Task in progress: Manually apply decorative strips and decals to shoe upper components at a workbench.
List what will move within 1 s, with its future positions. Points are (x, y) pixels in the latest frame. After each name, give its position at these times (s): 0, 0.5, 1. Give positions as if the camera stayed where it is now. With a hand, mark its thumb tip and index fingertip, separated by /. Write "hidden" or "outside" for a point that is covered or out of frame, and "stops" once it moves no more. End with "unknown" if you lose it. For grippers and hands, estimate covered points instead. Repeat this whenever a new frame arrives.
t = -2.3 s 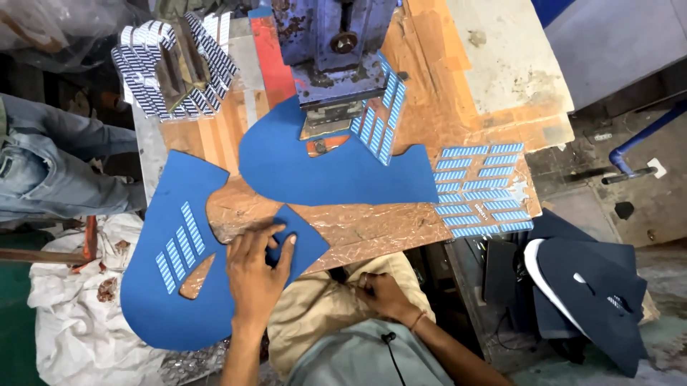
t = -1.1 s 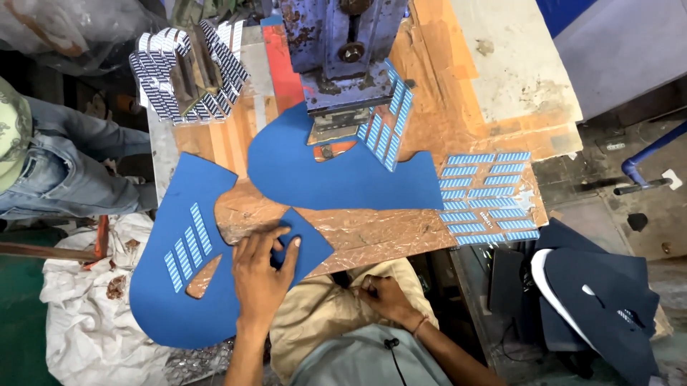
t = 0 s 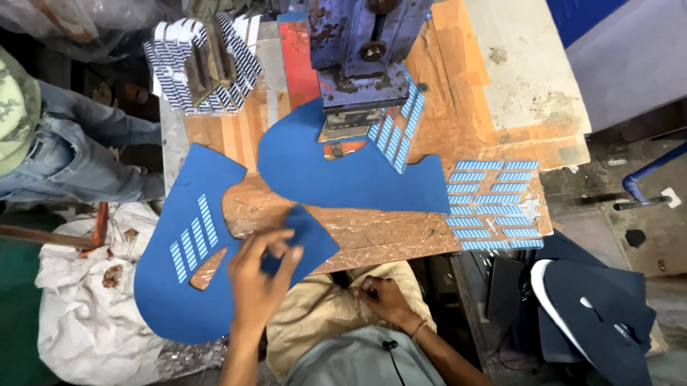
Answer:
left hand: (298, 248)/(289, 232) outside/(326, 379) (366, 376)/(342, 370)

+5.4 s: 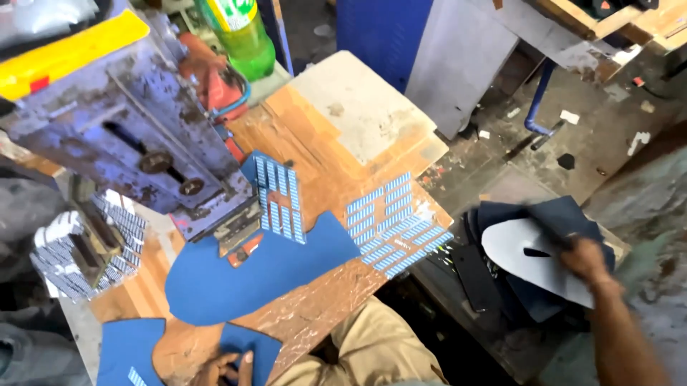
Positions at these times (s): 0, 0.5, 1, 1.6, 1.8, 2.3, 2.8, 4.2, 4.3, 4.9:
stack of navy shoe uppers: (560, 227) (493, 257) (308, 257) (335, 94) (333, 100) (332, 118) stops
light blue striped decal sheet: (279, 200) (279, 200) (279, 200) (279, 200) (279, 200) (279, 200) (288, 202) (423, 244) (404, 216) (415, 203)
left hand: (245, 357)/(235, 358) (321, 356)/(291, 290) unknown
right hand: (562, 247)/(569, 237) (479, 261)/(495, 226) (353, 331)/(337, 298) (343, 130)/(328, 98) (338, 153)/(336, 121) (304, 212)/(304, 191) (288, 181)/(293, 155) (422, 243)/(425, 228) (405, 210)/(413, 192) (271, 196)/(275, 179)

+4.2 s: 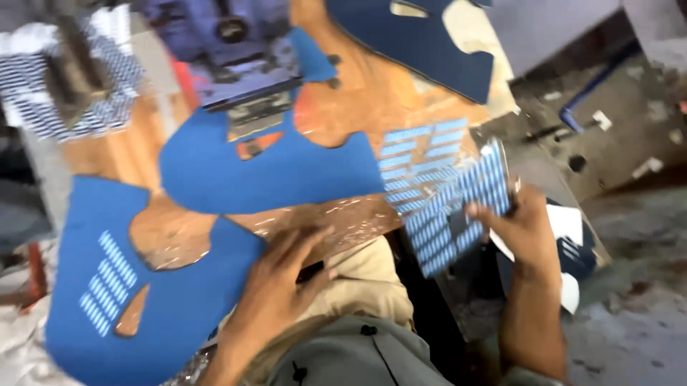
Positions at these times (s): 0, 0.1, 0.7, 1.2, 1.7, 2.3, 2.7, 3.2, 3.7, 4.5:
bright blue shoe upper: (258, 178) (258, 178) (270, 185) (272, 183) (263, 275) (262, 292) (276, 283) (271, 274) stops
light blue striped decal sheet: (459, 212) (448, 178) (461, 170) stops
clear plastic backing film: hidden hidden hidden (273, 133) (254, 204) (265, 222) (269, 224) (264, 215) (258, 207) (298, 249)
left hand: (329, 266)/(318, 221) (310, 273)/(296, 227) (223, 121)/(212, 107) (239, 118)/(217, 111) (226, 234)/(217, 228) (260, 243)/(234, 191) (278, 253)/(240, 215) (278, 248)/(216, 195) (275, 232)/(230, 196) (289, 229)/(228, 195)
right hand: (467, 211)/(475, 198) (460, 172)/(475, 157) (323, 106)/(331, 89) (316, 102)/(323, 97) (322, 199)/(316, 176) (279, 205)/(259, 187) (263, 208)/(263, 198) (254, 192)/(253, 181) (262, 187)/(255, 183) (331, 268)/(326, 264)

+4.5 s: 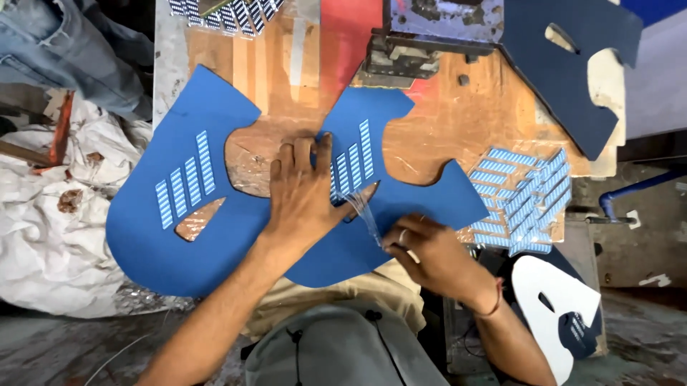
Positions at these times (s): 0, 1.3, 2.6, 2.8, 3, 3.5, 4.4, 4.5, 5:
bright blue shoe upper: (349, 238) (326, 246) (225, 219) (230, 220) (270, 226) stops
single navy shoe upper: hidden hidden (605, 37) (595, 34) (610, 15) (397, 199) (379, 141) stops
left hand: (367, 194)/(321, 135) (283, 193)/(271, 173) (165, 190)/(142, 149) (154, 176)/(112, 130) (237, 159)/(218, 95) (349, 122)/(357, 111) (365, 96)/(347, 15) (365, 99)/(348, 21) (367, 98)/(344, 34)
right hand: (395, 249)/(392, 243) (425, 209)/(429, 203) (558, 104)/(621, 53) (566, 92)/(597, 63) (605, 81)/(609, 70) (421, 251)/(415, 223) (424, 124)/(451, 69) (425, 122)/(451, 70) (438, 111)/(460, 70)

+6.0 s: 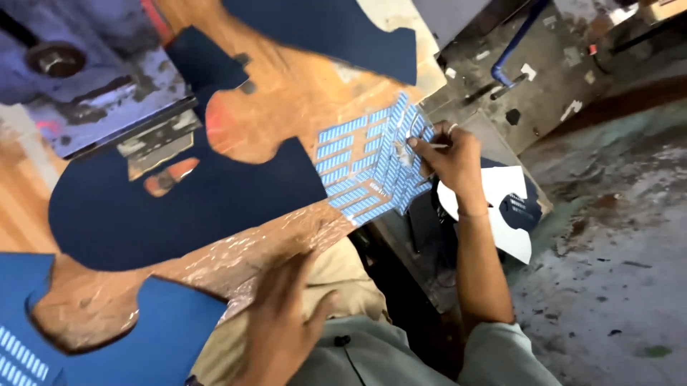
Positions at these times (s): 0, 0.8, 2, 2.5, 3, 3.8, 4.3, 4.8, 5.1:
light blue striped decal sheet: (399, 152) (381, 168) (432, 216) (381, 266) (381, 266) hidden hidden hidden hidden
bunch of light blue decal sheets: (370, 166) (372, 174) (422, 221) (324, 242) stops
brass-colored metal die block: outside outside outside outside outside outside outside (9, 15) (11, 14)
left hand: (327, 294)/(305, 253) (377, 256)/(359, 210) (344, 315)/(336, 278) (261, 314)/(240, 271) outside outside outside (59, 7)/(44, 20) (63, 12)/outside
right hand: (412, 142)/(423, 139) (376, 156)/(391, 116) (424, 218)/(434, 205) (457, 194)/(466, 195) (406, 174)/(405, 175) (174, 259)/(172, 251) (296, 192)/(293, 184) (331, 161)/(334, 156) (332, 157)/(337, 152)

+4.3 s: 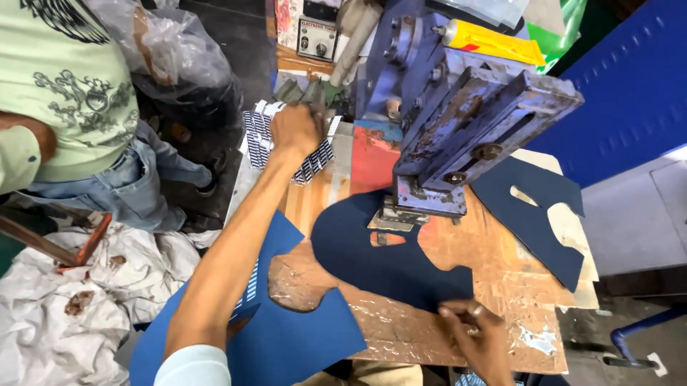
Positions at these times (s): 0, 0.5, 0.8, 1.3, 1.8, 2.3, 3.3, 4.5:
brass-colored metal die block: (311, 116) (358, 130) (362, 132) (355, 142) stops
navy and white striped decal sheet: hidden (283, 147) (283, 147) (283, 147) (288, 149) (296, 146) (445, 285) (394, 248)
left hand: (320, 116)/(311, 120) (376, 136)/(360, 136) (378, 140)/(369, 123) (336, 131)/(320, 114) (272, 146)/(258, 123) (271, 143)/(260, 110) (368, 242)/(362, 218) (350, 247)/(362, 220)
right hand: (444, 317)/(443, 310) (471, 312)/(473, 309) (473, 309)/(477, 308) (469, 307)/(475, 306) (466, 314)/(471, 311) (463, 313)/(469, 315) (451, 291)/(449, 285) (423, 263)/(415, 259)

